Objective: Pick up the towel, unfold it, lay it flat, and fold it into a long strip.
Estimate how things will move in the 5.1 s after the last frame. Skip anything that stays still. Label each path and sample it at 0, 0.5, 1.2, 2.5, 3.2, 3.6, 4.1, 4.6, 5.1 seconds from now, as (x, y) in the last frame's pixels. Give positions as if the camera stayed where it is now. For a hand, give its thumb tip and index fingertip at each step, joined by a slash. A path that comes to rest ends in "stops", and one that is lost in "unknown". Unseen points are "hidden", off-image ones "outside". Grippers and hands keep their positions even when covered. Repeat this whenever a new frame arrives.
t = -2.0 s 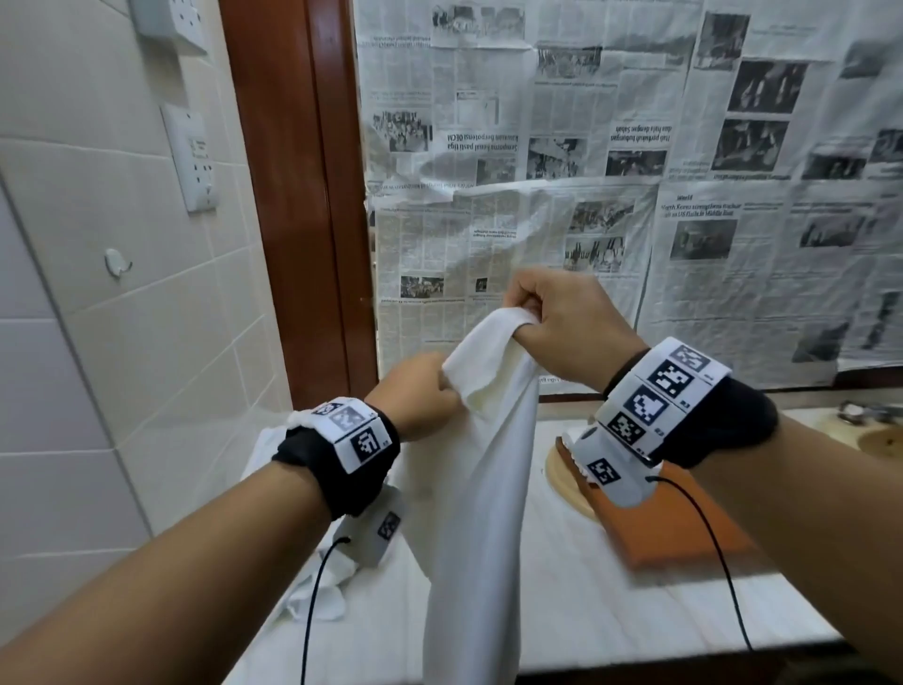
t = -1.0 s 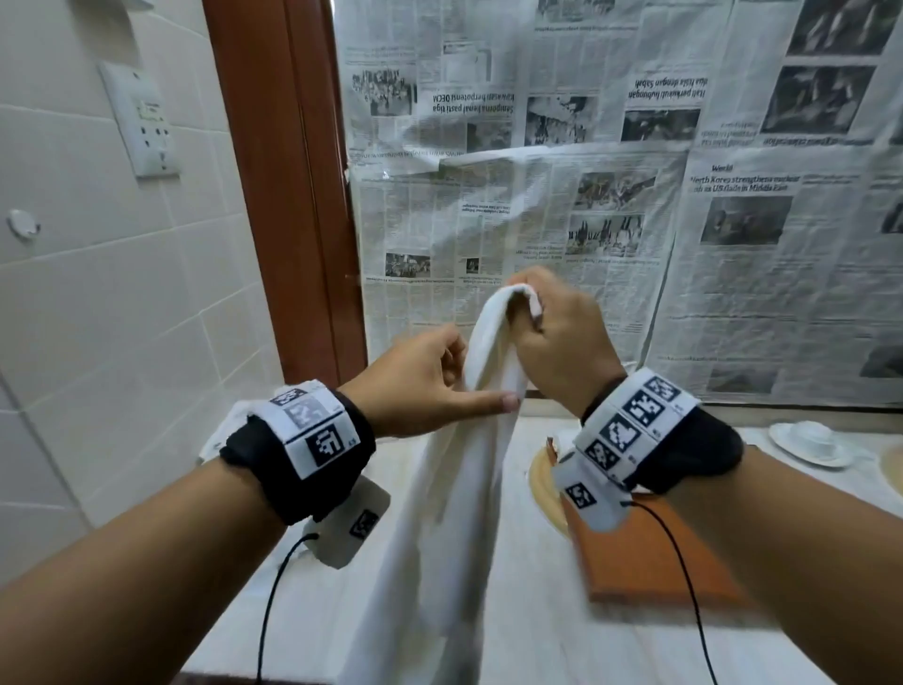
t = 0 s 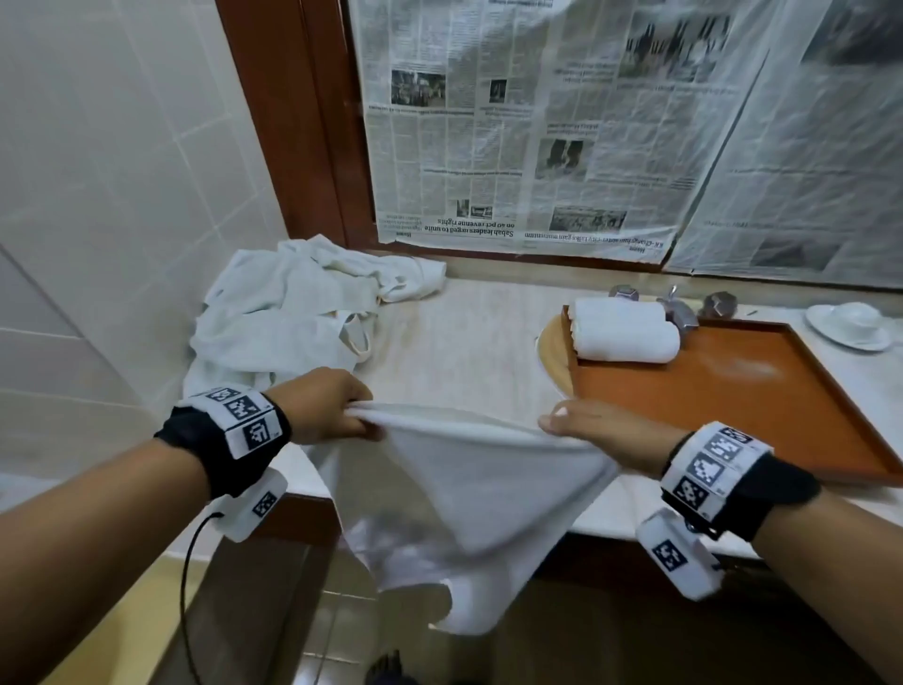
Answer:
white hand towel: (466, 494) (462, 386) (446, 414) stops
left hand: (382, 433)/(353, 428) (375, 265)/(374, 268) (448, 340)/(445, 312) (446, 336)/(446, 319) (412, 340)/(403, 323) (400, 361)/(387, 341) (373, 431)/(356, 401) (385, 481)/(374, 448) (427, 506)/(424, 465)
right hand: (536, 428)/(568, 444) (542, 278)/(550, 277) (467, 327)/(478, 304) (456, 342)/(466, 320) (492, 347)/(510, 328) (493, 378)/(506, 356) (517, 425)/(534, 394) (532, 507)/(557, 464) (536, 535)/(558, 481)

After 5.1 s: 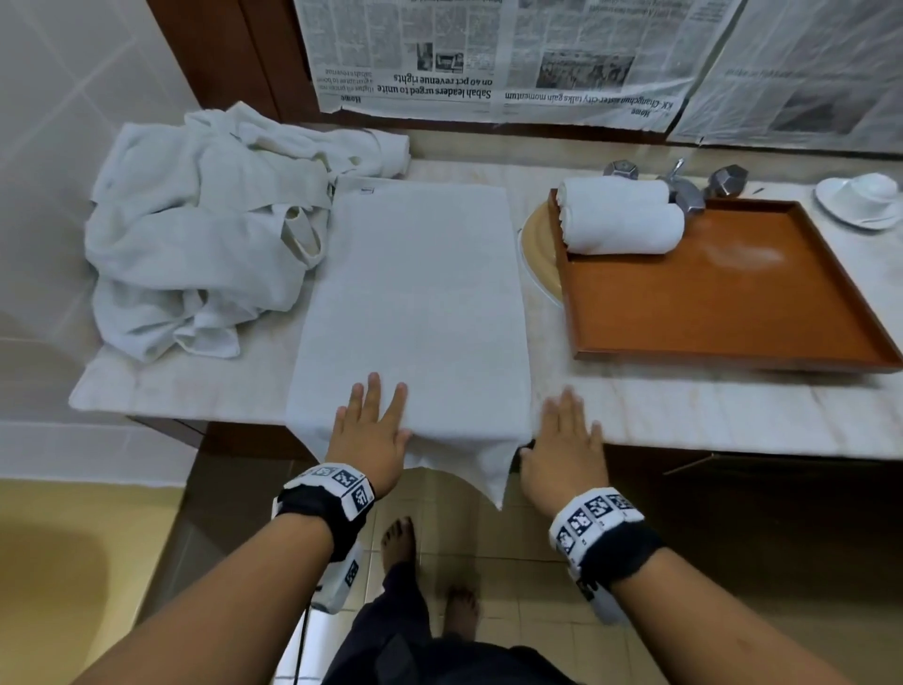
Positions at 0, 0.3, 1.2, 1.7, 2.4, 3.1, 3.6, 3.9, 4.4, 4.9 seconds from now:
left hand: (405, 427)/(399, 383) (405, 429)/(399, 382) (376, 401)/(370, 358) (361, 344)/(369, 312) (378, 262)/(382, 243) (369, 214)/(355, 202) (367, 190)/(357, 189) (373, 233)/(365, 216) (352, 285)/(339, 260) (329, 333)/(327, 307)
right hand: (523, 448)/(547, 391) (533, 457)/(534, 449) (426, 394)/(434, 352) (445, 347)/(451, 313) (445, 277)/(459, 244) (465, 231)/(480, 209) (466, 211)/(485, 194) (443, 255)/(451, 228) (463, 303)/(484, 272) (477, 350)/(506, 312)

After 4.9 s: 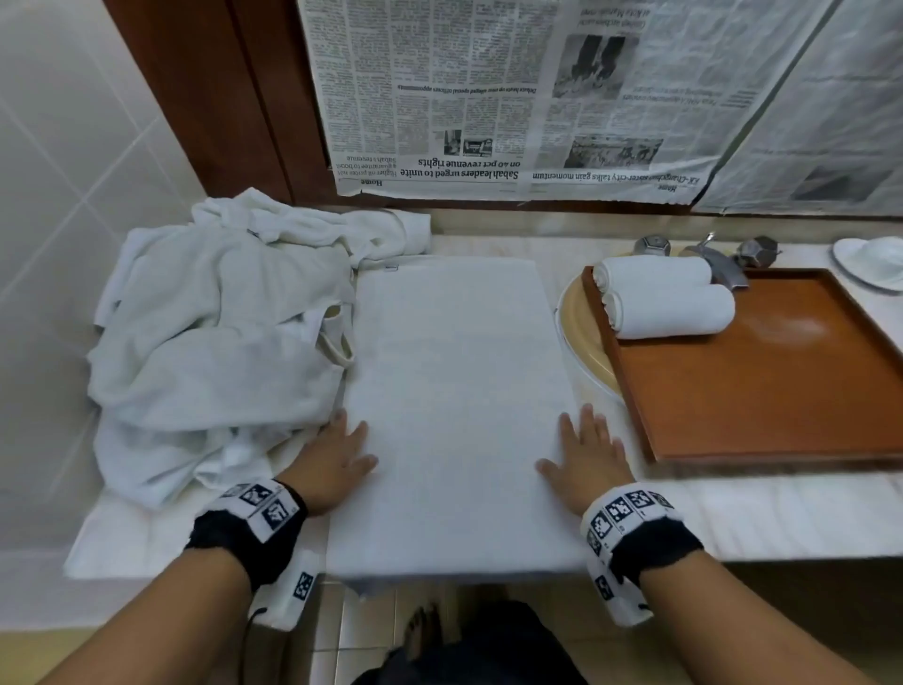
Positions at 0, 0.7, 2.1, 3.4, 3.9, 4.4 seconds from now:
white hand towel: (454, 417) (454, 417) (458, 416) (434, 437) (445, 449) (446, 452)
left hand: (376, 456)/(366, 418) (492, 594)/(470, 520) (385, 589)/(382, 536) (418, 466)/(404, 489) (418, 389)/(393, 381) (392, 364)/(377, 373)
right hand: (539, 459)/(563, 411) (517, 588)/(513, 518) (573, 575)/(572, 568) (458, 503)/(445, 458) (471, 405)/(459, 369) (452, 306)/(457, 313)

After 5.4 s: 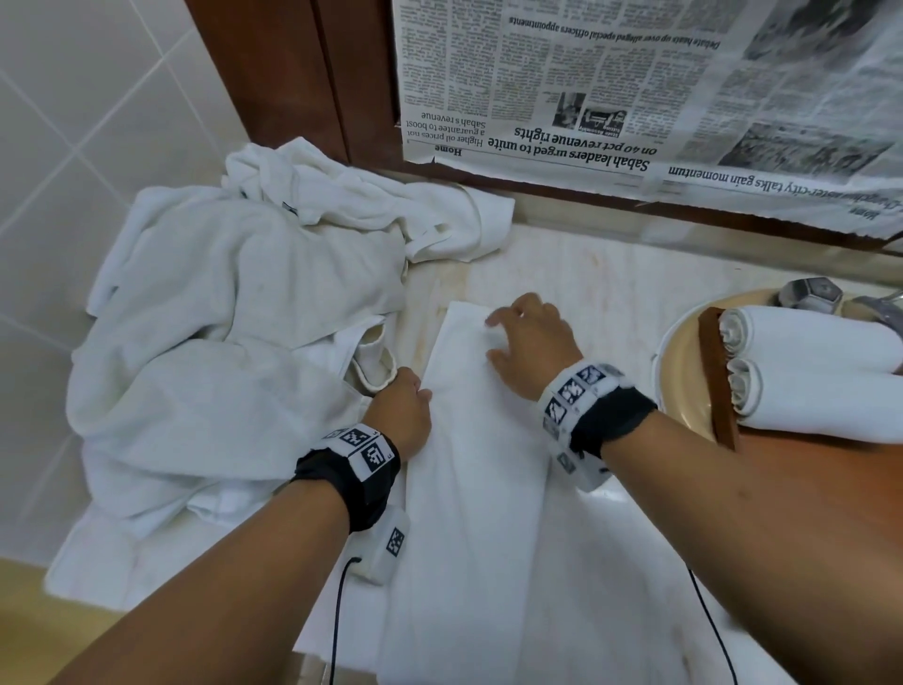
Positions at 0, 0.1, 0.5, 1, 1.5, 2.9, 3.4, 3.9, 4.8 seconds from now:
white hand towel: (474, 491) (471, 494) (471, 499) (455, 514) (496, 504) (519, 464) (532, 490) (556, 494) outside
left hand: (423, 385)/(415, 393) (425, 388)/(414, 394) (410, 554)/(394, 529) (356, 608)/(376, 583) (429, 662)/(454, 599) (416, 533)/(450, 531) (403, 657)/(442, 645) (379, 677)/(467, 612) outside
right hand: (488, 355)/(489, 323) (473, 414)/(483, 373) (462, 473)/(490, 377) (456, 472)/(471, 389) (520, 429)/(543, 364) (509, 559)/(541, 482) (520, 598)/(540, 503) outside/(562, 637) outside

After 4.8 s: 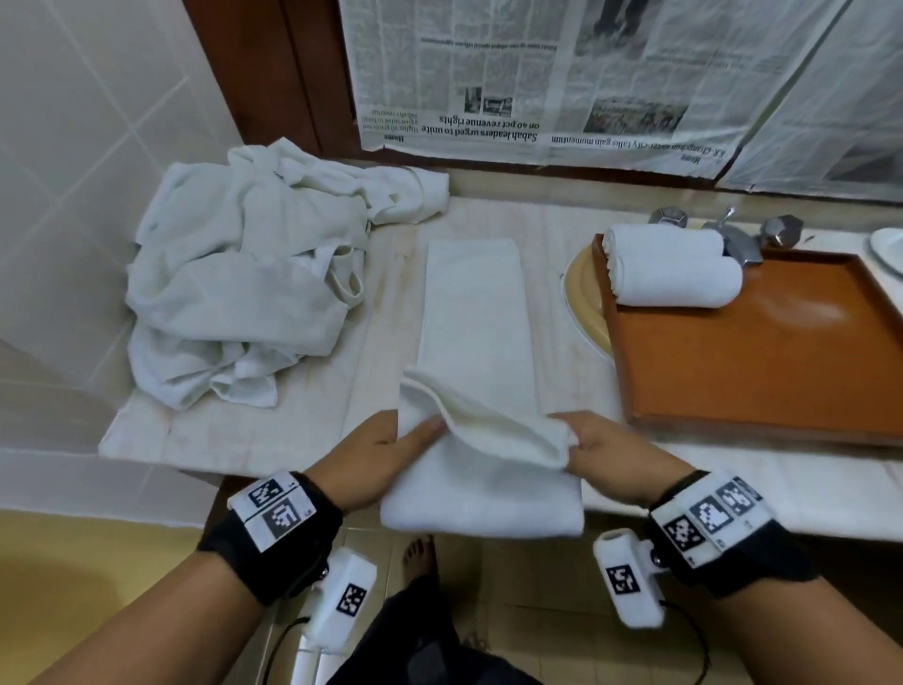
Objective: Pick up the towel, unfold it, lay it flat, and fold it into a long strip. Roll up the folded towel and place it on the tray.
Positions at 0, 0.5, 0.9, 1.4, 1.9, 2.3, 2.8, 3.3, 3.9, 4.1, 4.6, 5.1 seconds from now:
white hand towel: (480, 403) (472, 356) (477, 311) (475, 338) (475, 335) (474, 334) (473, 330) (475, 339) (477, 351) (475, 354) (478, 358) (485, 382)
left hand: (446, 411)/(458, 440) (446, 339)/(437, 350) (444, 241)/(443, 234) (444, 294)/(429, 263) (442, 289)/(446, 271) (450, 255)/(450, 247) (449, 277)/(437, 254) (442, 304)/(451, 288) (445, 332)/(450, 316) (443, 339)/(447, 318) (437, 409)/(443, 374) (452, 503)/(457, 435)
right hand: (527, 449)/(516, 448) (506, 355)/(530, 359) (529, 258)/(524, 258) (516, 309)/(521, 298) (520, 303)/(524, 287) (517, 258)/(498, 254) (500, 282)/(499, 265) (525, 309)/(513, 295) (520, 335)/(515, 317) (513, 342)/(515, 325) (519, 418)/(496, 373) (528, 497)/(524, 476)

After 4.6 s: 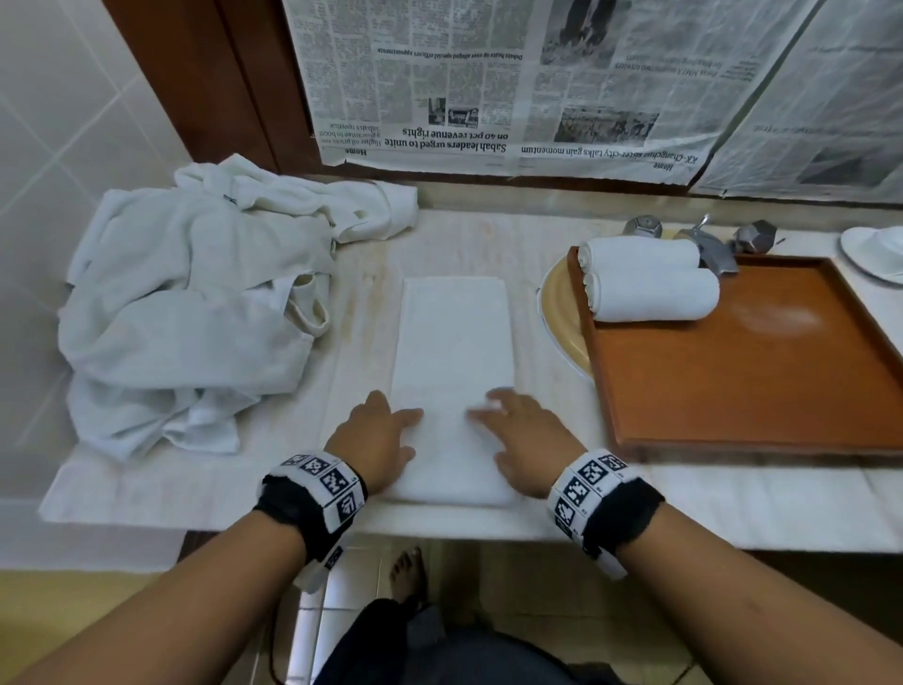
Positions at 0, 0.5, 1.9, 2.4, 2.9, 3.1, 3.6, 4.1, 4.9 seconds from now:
white hand towel: (453, 388) (462, 416) (460, 425) (460, 422) (461, 414) (460, 413) (460, 416) (458, 422) (467, 428)
left hand: (412, 446)/(418, 406) (431, 549)/(434, 474) (419, 530)/(435, 506) (429, 509)/(427, 513) (425, 486)/(428, 490) (427, 487)/(428, 489) (432, 540)/(421, 505) (424, 506)/(413, 513) (426, 534)/(425, 510)
right hand: (498, 452)/(472, 403) (511, 537)/(506, 514) (510, 529)/(499, 506) (502, 508)/(492, 489) (499, 496)/(494, 491) (498, 489)/(495, 489) (499, 487)/(502, 495) (497, 529)/(494, 508) (502, 500)/(495, 496)

